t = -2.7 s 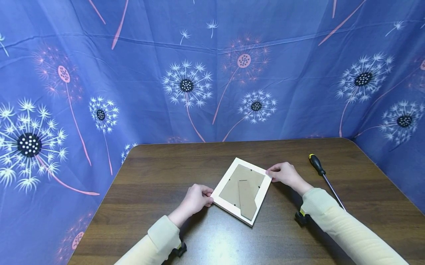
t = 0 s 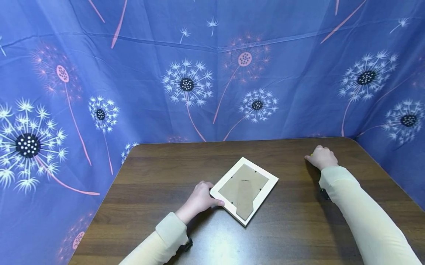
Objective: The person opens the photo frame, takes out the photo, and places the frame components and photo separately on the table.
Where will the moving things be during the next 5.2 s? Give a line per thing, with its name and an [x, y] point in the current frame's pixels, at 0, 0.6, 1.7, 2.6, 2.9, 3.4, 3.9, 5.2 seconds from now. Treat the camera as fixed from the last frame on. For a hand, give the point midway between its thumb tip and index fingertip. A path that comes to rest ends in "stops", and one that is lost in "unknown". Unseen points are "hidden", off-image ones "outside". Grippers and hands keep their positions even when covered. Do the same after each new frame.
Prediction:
black and yellow screwdriver: hidden hidden [311, 152] [316, 147] [317, 144] [313, 139] [311, 142] [277, 167]
right hand: [319, 155] [320, 157] [317, 154] [312, 120] [319, 112] [334, 108] [344, 117] [310, 153]

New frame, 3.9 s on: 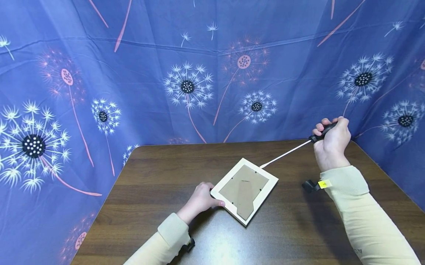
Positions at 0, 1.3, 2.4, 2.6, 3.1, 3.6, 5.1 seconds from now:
black and yellow screwdriver: [309, 141] [277, 167] [274, 175] stops
right hand: [341, 118] [309, 154] [309, 165] [310, 169] [312, 168] [310, 167] [308, 173]

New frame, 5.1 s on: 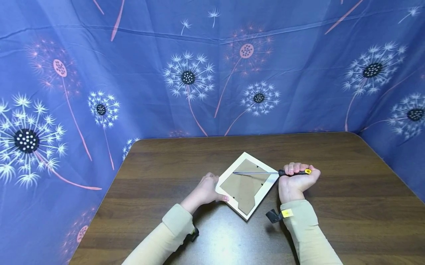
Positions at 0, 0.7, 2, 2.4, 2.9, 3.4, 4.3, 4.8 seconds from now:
black and yellow screwdriver: [277, 173] [272, 162] [239, 154] [246, 151] [256, 147] [272, 162] [264, 162] [252, 147]
right hand: [312, 168] [305, 151] [256, 114] [249, 112] [279, 123] [306, 150] [294, 151] [272, 128]

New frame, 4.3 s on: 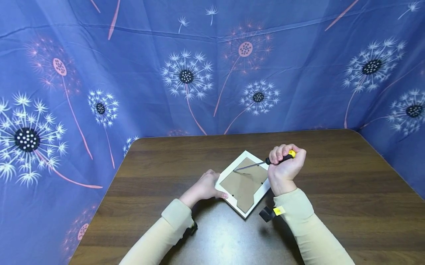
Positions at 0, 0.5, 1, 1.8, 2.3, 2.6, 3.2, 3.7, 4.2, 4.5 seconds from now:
black and yellow screwdriver: [265, 162] [253, 147] [238, 153] [239, 149] [240, 147] [249, 138] [273, 132] [262, 125] [256, 139] [253, 145]
left hand: [229, 188] [228, 186] [228, 186] [228, 189] [228, 187] [229, 188] [227, 183] [249, 202] [253, 209] [255, 209]
right hand: [295, 151] [273, 128] [250, 112] [240, 107] [249, 111] [263, 112] [275, 104] [259, 127] [253, 143] [250, 149]

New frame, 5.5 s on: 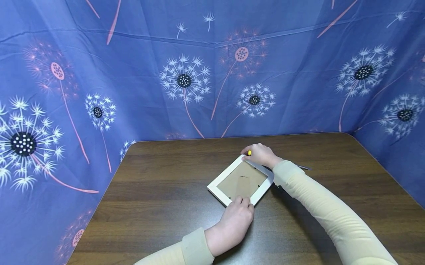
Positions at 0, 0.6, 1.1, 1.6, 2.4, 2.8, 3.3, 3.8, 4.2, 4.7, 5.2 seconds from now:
black and yellow screwdriver: [250, 152] [249, 153] [250, 154] [252, 154] [253, 155] [256, 156] [259, 157] [261, 159] [262, 160] [264, 160] [267, 161]
left hand: [251, 215] [251, 214] [250, 214] [248, 212] [244, 214] [243, 215] [240, 215] [236, 213] [234, 211] [232, 209] [231, 207]
right hand: [246, 157] [246, 158] [247, 158] [248, 157] [252, 160] [253, 160] [257, 162] [259, 164] [260, 165] [263, 166] [265, 169]

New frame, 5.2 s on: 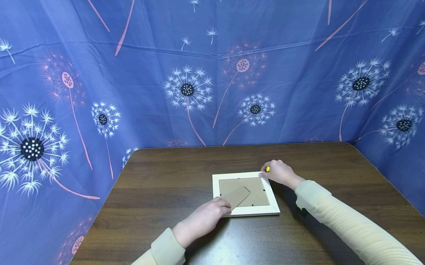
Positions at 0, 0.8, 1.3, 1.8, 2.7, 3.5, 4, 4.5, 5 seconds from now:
black and yellow screwdriver: [268, 169] [271, 171] [272, 172] [274, 173] [277, 176] [279, 178] [280, 180] [281, 182] [281, 184]
left hand: [232, 215] [226, 209] [222, 205] [223, 205] [222, 202] [222, 201] [221, 199] [220, 196] [220, 193]
right hand: [266, 176] [269, 179] [270, 180] [273, 182] [277, 186] [278, 188] [279, 190] [280, 192] [281, 194]

